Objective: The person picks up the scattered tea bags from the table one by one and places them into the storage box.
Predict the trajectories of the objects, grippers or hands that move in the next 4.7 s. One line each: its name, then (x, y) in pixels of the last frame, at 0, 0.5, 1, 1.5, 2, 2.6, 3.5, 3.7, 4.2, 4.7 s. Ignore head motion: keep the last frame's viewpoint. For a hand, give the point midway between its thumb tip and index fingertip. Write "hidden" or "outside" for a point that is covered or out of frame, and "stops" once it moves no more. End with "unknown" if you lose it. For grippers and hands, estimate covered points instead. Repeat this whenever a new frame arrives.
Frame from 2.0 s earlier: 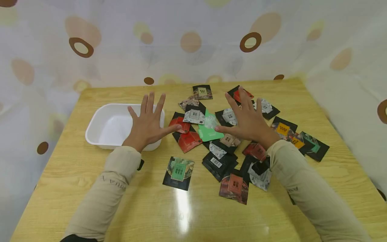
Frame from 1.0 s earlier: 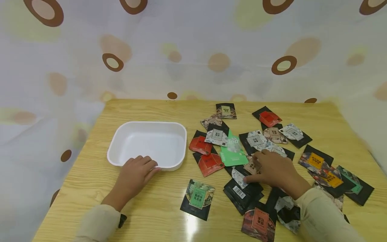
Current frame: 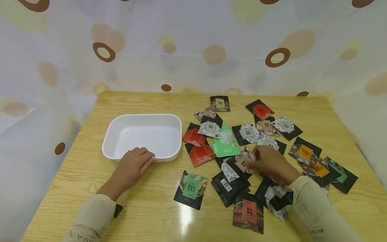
beige and black tea bag: (243, 162) (236, 140) (169, 141) (155, 144) (155, 144) (155, 144) (155, 144) (155, 144) hidden hidden
bright green tea pouch: (226, 142) (226, 142) (226, 142) (226, 142) (215, 146) (226, 134) (160, 139) (164, 141) stops
bright red and black tea bag: (200, 153) (200, 153) (200, 153) (200, 153) (200, 153) (200, 153) (200, 153) (200, 153) (191, 154) (189, 153)
right hand: (252, 161) (244, 132) (177, 131) (177, 132) (222, 145) (230, 127) (174, 127) (188, 126) (199, 150) (199, 149)

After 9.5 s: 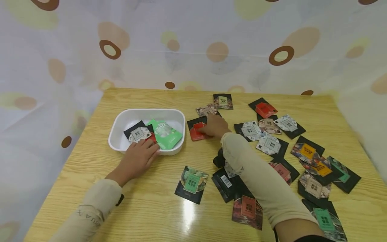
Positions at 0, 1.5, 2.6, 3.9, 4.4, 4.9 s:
bright red and black tea bag: (198, 128) (166, 131) stops
green and black tea bag: (192, 185) (192, 185) (188, 172) (141, 128) stops
beige and black tea bag: (208, 111) (208, 111) (208, 111) (208, 111) (208, 116) (189, 101)
right hand: (207, 129) (192, 154) (199, 164) (205, 103) (214, 116) (199, 108)

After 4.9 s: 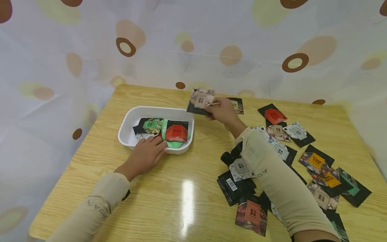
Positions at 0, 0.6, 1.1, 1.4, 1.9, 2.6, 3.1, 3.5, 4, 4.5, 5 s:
beige and black tea bag: (201, 102) (171, 127) (175, 121) stops
white and black tea bag: (240, 169) (240, 165) (240, 163) (237, 164) (211, 118) (179, 134) stops
black tea bag with barcode: (234, 185) (234, 185) (234, 185) (234, 185) (234, 185) (234, 185) (234, 185) (234, 184) (233, 175) (187, 117) (156, 129)
right hand: (209, 110) (189, 128) (247, 164) (245, 164) (218, 125) (192, 123) (235, 156) (235, 179) (232, 168) (201, 115) (173, 127)

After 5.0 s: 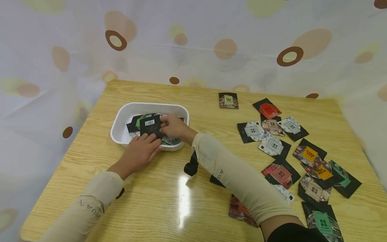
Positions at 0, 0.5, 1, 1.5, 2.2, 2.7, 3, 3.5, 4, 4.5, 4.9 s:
black tea bag with barcode: (216, 181) (216, 181) (227, 174) (205, 131) (135, 128) stops
reddish brown and black tea bag: (239, 211) (239, 211) (239, 211) (239, 211) (239, 211) (239, 211) (239, 211) (246, 200) (235, 174) (177, 125) (175, 126)
right hand: (167, 124) (199, 123) (231, 167) (213, 133) (158, 122) (204, 142) (237, 186) (239, 188) (228, 162) (188, 118) (203, 115)

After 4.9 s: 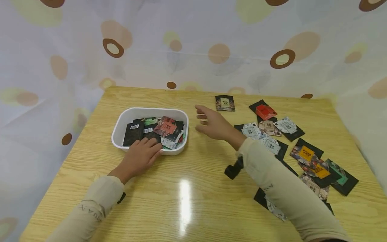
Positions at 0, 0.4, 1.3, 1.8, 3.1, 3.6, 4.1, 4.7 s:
white and black tea bag: (270, 204) (270, 204) (247, 163) (174, 125) (153, 127) stops
pinkish red and black tea bag: (279, 173) (279, 173) (279, 173) (279, 173) hidden (194, 121) (172, 136) (172, 137)
right hand: (199, 118) (258, 172) (241, 153) (182, 125) unknown

